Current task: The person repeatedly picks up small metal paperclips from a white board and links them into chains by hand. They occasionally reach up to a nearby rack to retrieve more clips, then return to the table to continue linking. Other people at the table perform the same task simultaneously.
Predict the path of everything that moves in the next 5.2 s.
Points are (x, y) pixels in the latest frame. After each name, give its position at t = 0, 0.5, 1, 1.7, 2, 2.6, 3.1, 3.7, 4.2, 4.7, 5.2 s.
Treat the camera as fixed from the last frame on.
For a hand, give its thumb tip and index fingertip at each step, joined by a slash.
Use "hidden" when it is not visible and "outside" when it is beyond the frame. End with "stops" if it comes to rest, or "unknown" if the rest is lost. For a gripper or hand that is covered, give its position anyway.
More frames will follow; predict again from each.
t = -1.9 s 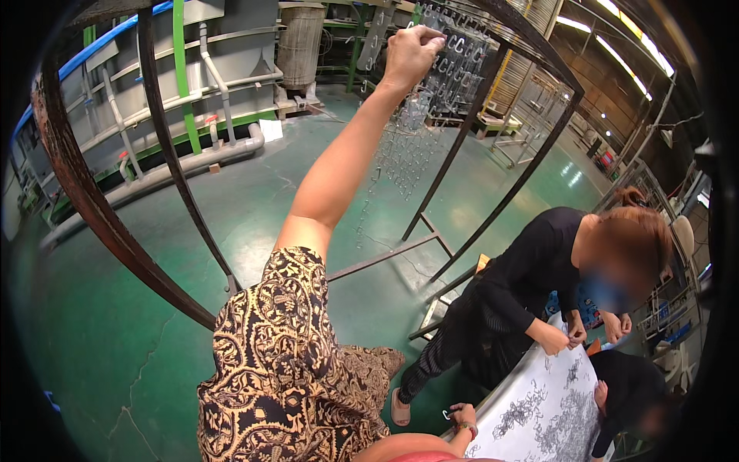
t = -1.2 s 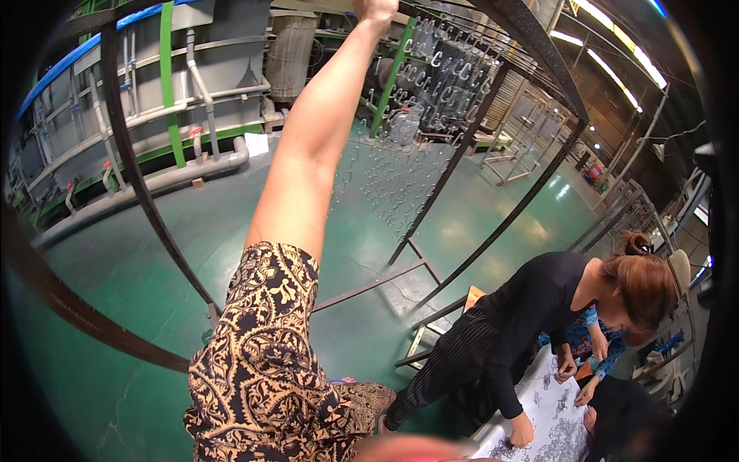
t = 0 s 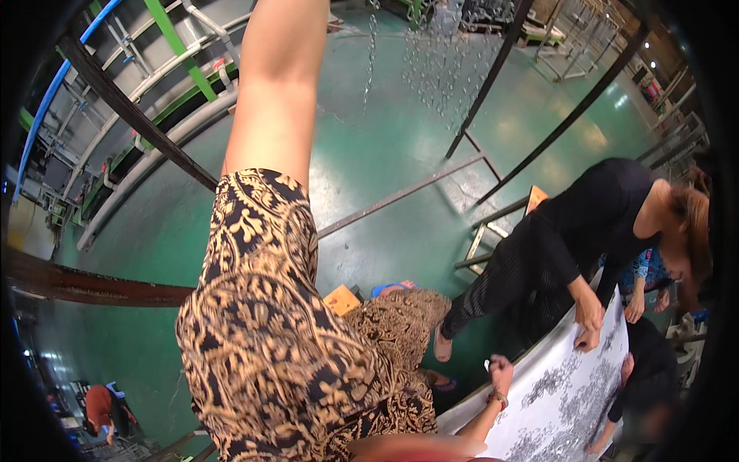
chain of metal clips: (488, 365) (464, 364) (445, 438) (488, 424) (506, 416) (495, 408) (488, 416) (493, 421) (489, 418) (491, 419) (510, 394)
thin wire clip: hidden hidden hidden hidden hidden hidden hidden (538, 369) (543, 380) (498, 421) hidden
right hand: (493, 362)/(490, 354) (463, 371)/(464, 366) (449, 439)/(457, 438) (483, 426)/(492, 433) (472, 453)/(476, 456) (481, 451)/(485, 449) (490, 422)/(497, 425) (487, 425)/(494, 426) (486, 422)/(492, 422) (484, 419)/(491, 422) (529, 390)/(529, 389)

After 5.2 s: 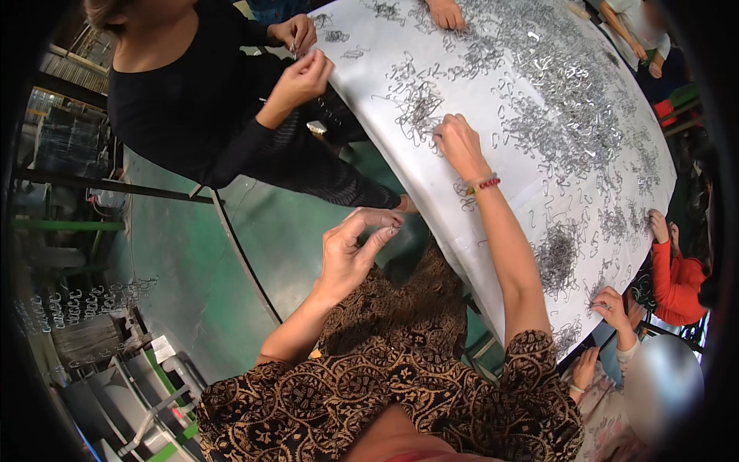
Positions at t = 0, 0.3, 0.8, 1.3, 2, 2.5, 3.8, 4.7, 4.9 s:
chain of metal clips: (396, 223) (398, 230) (400, 235) (401, 238) (414, 224) (438, 222) (388, 274) (383, 277) (383, 277)
flat metal clip: hidden hidden hidden (567, 177) (484, 191) (446, 221) hidden hidden hidden
left hand: (394, 229)/(392, 223) (391, 231)/(390, 226) (396, 237)/(396, 232) (396, 238)/(396, 234) (406, 232)/(408, 223) (432, 222)/(433, 215) (394, 128)/(396, 120) (408, 132)/(397, 132) (396, 117)/(392, 113)
right hand: (440, 136)/(438, 135) (453, 118)/(453, 116) (525, 190)/(521, 188) (559, 175)/(562, 174) (496, 187)/(485, 183) (455, 222)/(457, 181) (397, 285)/(394, 280) (392, 288)/(386, 280) (393, 288)/(388, 278)

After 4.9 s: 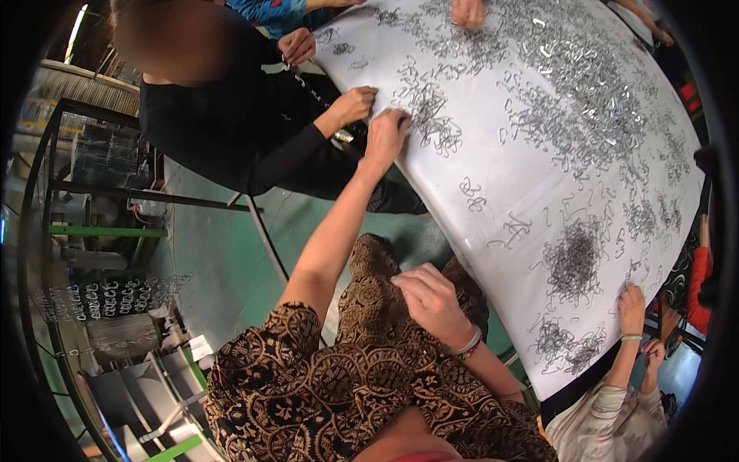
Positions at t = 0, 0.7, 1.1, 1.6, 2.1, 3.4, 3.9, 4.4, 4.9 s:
chain of metal clips: (394, 278) (413, 265) (428, 256) (432, 232) (425, 224) (424, 239) (408, 254) (410, 246) (415, 238)
thin wire clip: hidden (433, 106) (426, 162) (428, 228) hidden hidden hidden hidden hidden
thin wire clip: hidden hidden hidden hidden hidden hidden (448, 129) (423, 172) (416, 226)
left hand: (409, 123)/(406, 119) (432, 116)/(431, 111) (427, 164)/(426, 163) (426, 235)/(425, 229) (419, 230)/(418, 225) (420, 232)/(422, 212) (450, 141)/(448, 138) (422, 174)/(423, 173) (411, 230)/(411, 225)
right hand: (405, 289)/(398, 280) (423, 273)/(416, 266) (434, 259)/(428, 249) (440, 234)/(441, 228) (492, 173)/(493, 165) (436, 239)/(429, 229) (416, 256)/(412, 245) (420, 251)/(415, 241) (424, 238)/(424, 230)

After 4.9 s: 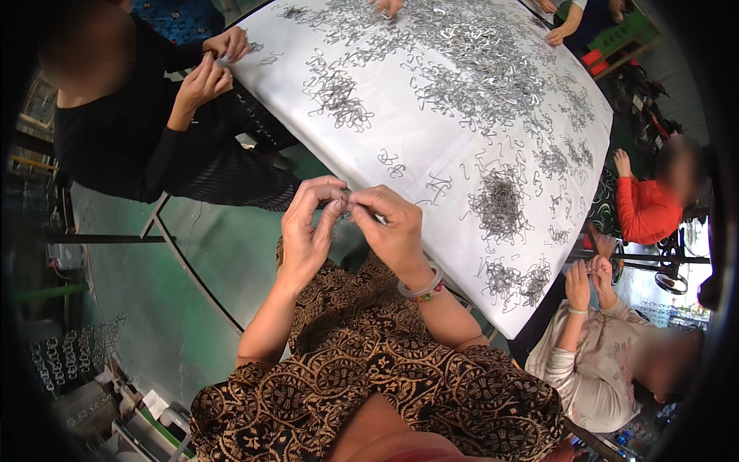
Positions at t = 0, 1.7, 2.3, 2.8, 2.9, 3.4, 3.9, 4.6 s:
chain of metal clips: (345, 208) (350, 218) (337, 221) (347, 218) (353, 219) (355, 204) (347, 203) (357, 213)
thin wire clip: hidden hidden (348, 109) (341, 168) (350, 203) hidden hidden hidden
flat metal clip: hidden hidden hidden hidden hidden hidden (485, 126) (362, 204)
left hand: (340, 201)/(338, 195) (343, 149)/(345, 141) (345, 112)/(344, 109) (338, 164)/(337, 162) (346, 206)/(343, 199) (345, 201)/(344, 199) (335, 202)/(332, 202) (356, 214)/(355, 205)
right hand: (354, 206)/(353, 197) (368, 210)/(375, 200) (345, 222)/(345, 214) (354, 219)/(351, 210) (359, 213)/(357, 204) (376, 207)/(370, 188) (484, 133)/(481, 128) (369, 198)/(364, 175)

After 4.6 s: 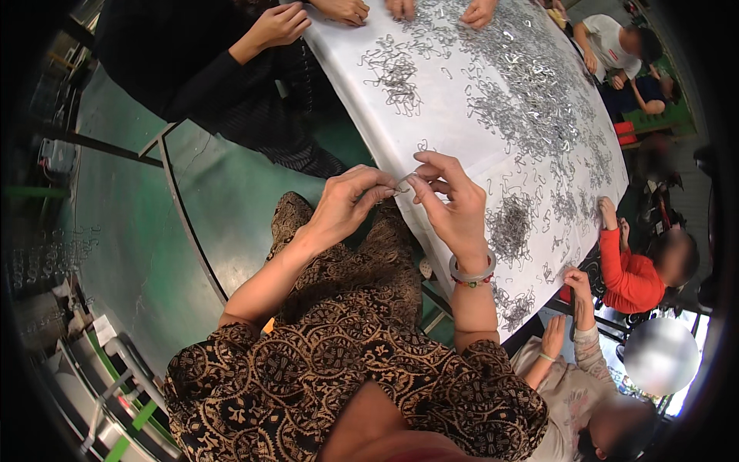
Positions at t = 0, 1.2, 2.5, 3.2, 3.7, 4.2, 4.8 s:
chain of metal clips: (394, 191) (382, 183) (387, 189) (352, 183) (363, 196) (378, 223) (367, 229)
left hand: (390, 191)/(392, 182) (372, 134)/(376, 135) (365, 179)/(366, 179) (352, 193)/(355, 189) (352, 200)/(353, 197) (422, 162)/(427, 159) (450, 156)/(452, 151)
right hand: (413, 179)/(417, 156) (383, 180)/(387, 172) (509, 149)/(507, 141) (373, 202)/(379, 183) (382, 209)/(386, 201) (385, 235)/(390, 229) (377, 241)/(382, 235)

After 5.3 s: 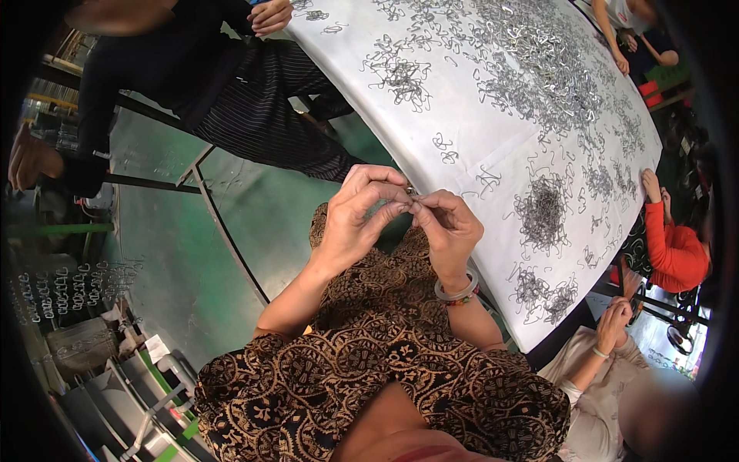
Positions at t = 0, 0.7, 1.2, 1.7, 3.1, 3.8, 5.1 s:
chain of metal clips: (410, 201) (389, 193) (400, 180) (412, 168) (380, 177) (418, 145) (379, 185)
flat metal clip: hidden (496, 92) (450, 101) (420, 163) (399, 157) (420, 140) hidden
thin wire clip: hidden hidden hidden hidden (395, 77) (415, 132) hidden
left hand: (402, 207)/(401, 198) (379, 192)/(381, 191) (385, 181)/(389, 176) (403, 174)/(405, 168) (399, 85)/(396, 82) (410, 140)/(406, 133) (381, 168)/(379, 168)
right hand: (414, 208)/(418, 200) (491, 102)/(489, 100) (457, 111)/(456, 102) (426, 166)/(421, 159) (409, 153)/(405, 142) (425, 143)/(423, 133) (481, 110)/(482, 106)

